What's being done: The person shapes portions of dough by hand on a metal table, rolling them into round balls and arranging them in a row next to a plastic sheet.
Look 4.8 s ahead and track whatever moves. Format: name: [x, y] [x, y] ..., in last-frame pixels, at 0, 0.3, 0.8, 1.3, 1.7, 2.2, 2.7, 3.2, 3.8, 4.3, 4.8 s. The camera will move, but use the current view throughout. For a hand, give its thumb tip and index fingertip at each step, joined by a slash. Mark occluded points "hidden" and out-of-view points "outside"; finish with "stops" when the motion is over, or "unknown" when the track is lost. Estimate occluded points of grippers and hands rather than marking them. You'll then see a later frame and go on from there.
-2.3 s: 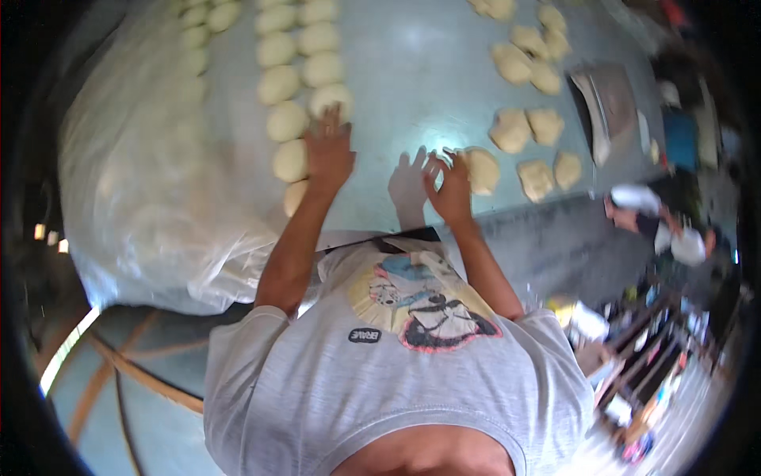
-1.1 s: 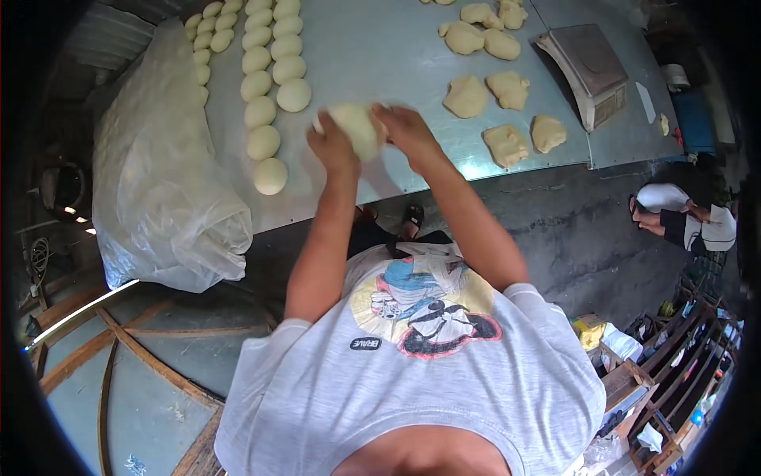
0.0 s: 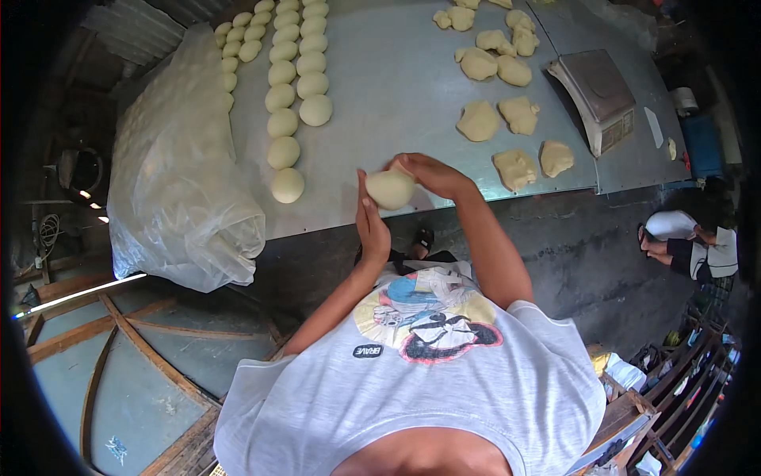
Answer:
dough portion: [390, 188] [385, 121] [354, 203] [272, 97] [315, 137] stops
dough portion: [478, 120] [478, 120] [478, 120] [478, 120] [478, 120] [390, 145] [451, 159] [447, 114] [463, 114] [405, 119] [381, 238]
left hand: [364, 180]/[369, 161] [359, 103]/[348, 74] [343, 159]/[375, 144] [172, 147]/[192, 126] [339, 157]/[331, 134] [380, 123]/[382, 130] [371, 155]/[379, 154] [373, 128]/[379, 118] [368, 108]/[382, 102] [387, 98]/[392, 80] [371, 183]/[398, 166]
right hand: [390, 153]/[384, 161] [408, 63]/[391, 50] [341, 147]/[308, 134] [278, 124]/[264, 91] [434, 147]/[440, 126] [390, 134]/[399, 136] [417, 147]/[436, 148] [424, 113]/[440, 116] [438, 116]/[453, 117] [450, 64]/[410, 57] [398, 171]/[331, 156]

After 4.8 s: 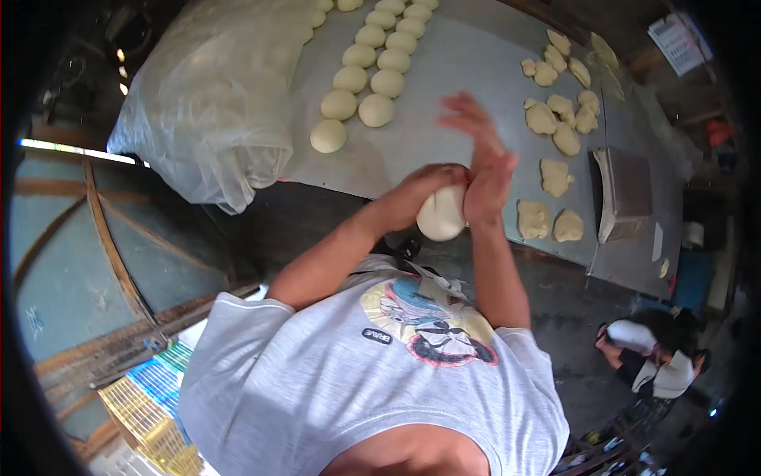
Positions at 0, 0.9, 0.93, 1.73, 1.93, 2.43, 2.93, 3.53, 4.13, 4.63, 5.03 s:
dough portion: [442, 212] [363, 138] stops
dough portion: [534, 219] [534, 219] [534, 219] [484, 140] [520, 141] [489, 126] [461, 168] [465, 160] [483, 199] [524, 164] [480, 108]
left hand: [449, 163]/[470, 163] [384, 170]/[388, 149] [388, 173]/[393, 153] [493, 136]/[480, 129] [489, 115]/[498, 123] [478, 115]/[480, 121] [447, 142]/[454, 142] [453, 125]/[455, 126] [475, 178]/[478, 161] [502, 121]/[502, 117] [477, 89]/[487, 98]
right hand: [502, 161]/[435, 121] [450, 199]/[456, 184] [470, 199]/[477, 189] [491, 153]/[504, 146] [533, 121]/[532, 129] [515, 126]/[505, 136] [478, 150]/[468, 161] [478, 145]/[471, 147] [497, 157]/[468, 163] [539, 135]/[523, 146] [504, 108]/[486, 103]

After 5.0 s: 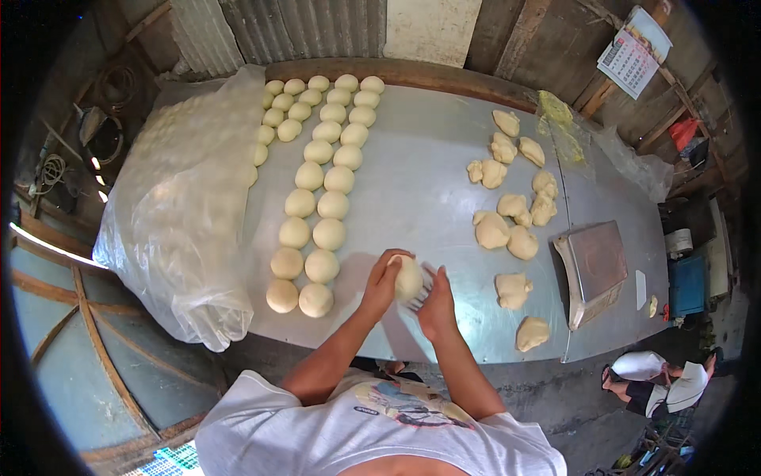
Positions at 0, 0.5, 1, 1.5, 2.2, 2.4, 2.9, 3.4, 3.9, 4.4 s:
dough portion: [407, 278] [420, 18] [396, 88] stops
dough portion: [487, 173] [487, 173] [487, 173] [485, 168] [445, 285] [470, 296] [456, 277] [459, 261] [441, 271] [426, 348]
left hand: [403, 255]/[418, 254] [380, 253]/[379, 239] [379, 271]/[381, 266] [380, 256]/[380, 249] [417, 267]/[427, 261] [377, 295]/[383, 295] [420, 268]/[428, 265] [442, 264]/[446, 256] [423, 267]/[428, 264] [419, 337]/[431, 317]
right hand: [436, 267]/[418, 259] [409, 26]/[431, 8] [387, 97]/[397, 82] [477, 172]/[496, 166] [451, 263]/[462, 261] [455, 293]/[467, 294] [461, 273]/[466, 274] [466, 245]/[472, 249] [448, 271]/[449, 272] [431, 303]/[407, 301]

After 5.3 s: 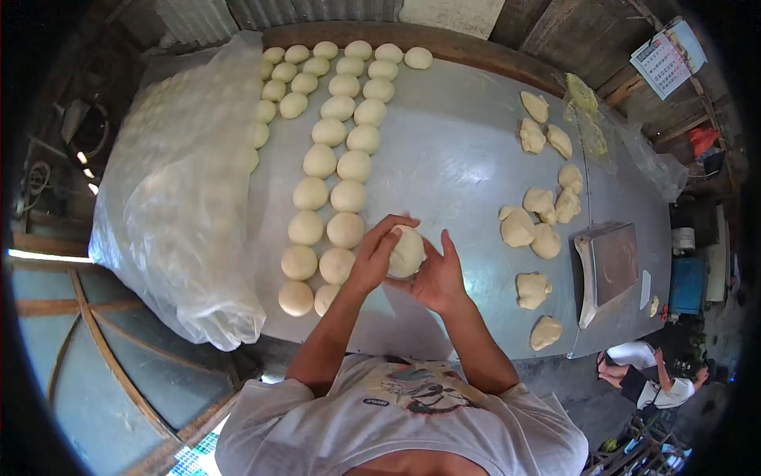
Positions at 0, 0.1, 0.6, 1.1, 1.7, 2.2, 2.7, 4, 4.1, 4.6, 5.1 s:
dough portion: [404, 251] [410, 213] [411, 70] stops
dough portion: [531, 136] [531, 136] [531, 136] [529, 133] [458, 278] [433, 328] [449, 332] [445, 365] [464, 352] [438, 392] [443, 119]
left hand: [404, 228]/[414, 219] [382, 195]/[400, 182] [308, 179]/[323, 180] [327, 175]/[339, 180] [445, 259]/[449, 248] [426, 299]/[425, 294] [413, 320]/[420, 316] [434, 359]/[438, 330] [452, 349]/[452, 313] [439, 364]/[465, 314] [340, 179]/[365, 167]
right hand: [444, 222]/[412, 216] [439, 186]/[411, 182] [400, 72]/[411, 55] [522, 131]/[533, 131] [459, 268]/[473, 250] [452, 306]/[445, 308] [450, 316]/[452, 317] [459, 326]/[432, 318] [486, 311]/[453, 288] [449, 395]/[408, 331] [459, 122]/[461, 100]

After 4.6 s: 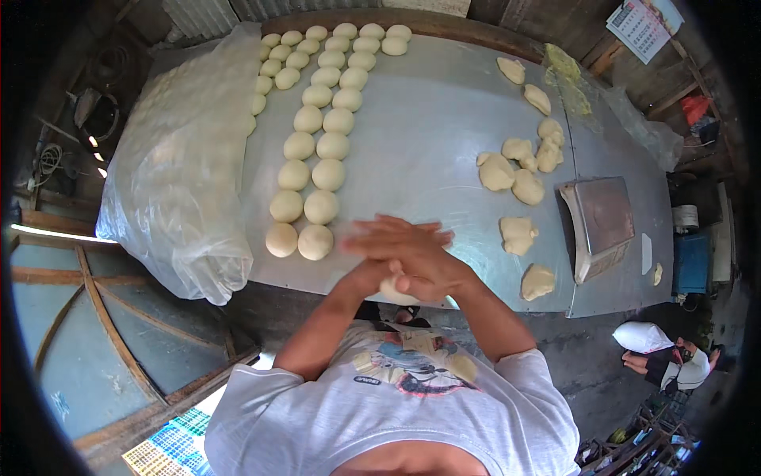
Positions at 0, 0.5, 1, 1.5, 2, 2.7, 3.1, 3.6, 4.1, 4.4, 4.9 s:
dough portion: [397, 289] [396, 54] [392, 61] stops
dough portion: [511, 70] [511, 70] [511, 70] [497, 74] [396, 179] [400, 222] [449, 280] [454, 254] [477, 215] [420, 291] [397, 258]
left hand: [393, 248]/[428, 217] [310, 98]/[334, 96] [310, 115]/[322, 124] [346, 123]/[350, 127] [401, 177]/[395, 170] [396, 224]/[398, 215] [397, 268]/[406, 269] [393, 225]/[402, 222] [405, 216]/[415, 203] [412, 264]/[415, 242] [374, 234]/[406, 194]
right hand: [398, 268]/[363, 218] [407, 53]/[414, 43] [414, 54]/[424, 40] [494, 71]/[502, 64] [400, 171]/[409, 168] [435, 214]/[428, 217] [419, 260]/[428, 263] [439, 245]/[453, 247] [458, 217]/[471, 217] [428, 247]/[409, 244] [410, 252]/[396, 223]

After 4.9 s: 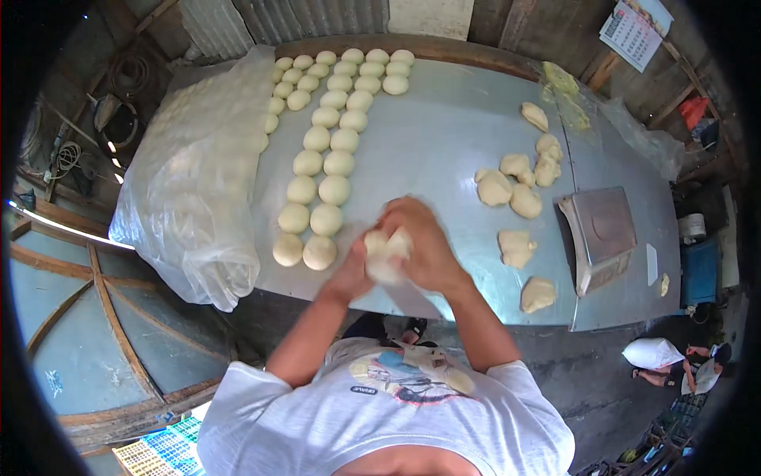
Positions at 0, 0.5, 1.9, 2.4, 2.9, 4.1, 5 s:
dough portion: [386, 255] [365, 110] [392, 100] stops
dough portion: [493, 187] [493, 187] [399, 207] [395, 252] [399, 287] [433, 248] [389, 128]
left hand: [363, 229]/[398, 200] [308, 116]/[331, 110] [415, 216]/[402, 194] [399, 245]/[409, 242] [385, 262]/[398, 261] [394, 244]/[421, 193] [346, 116]/[352, 116]
right hand: [395, 245]/[385, 223] [378, 102]/[381, 95] [421, 213]/[436, 203] [417, 248]/[418, 253] [415, 270]/[420, 270] [446, 243]/[440, 232] [379, 125]/[385, 106]

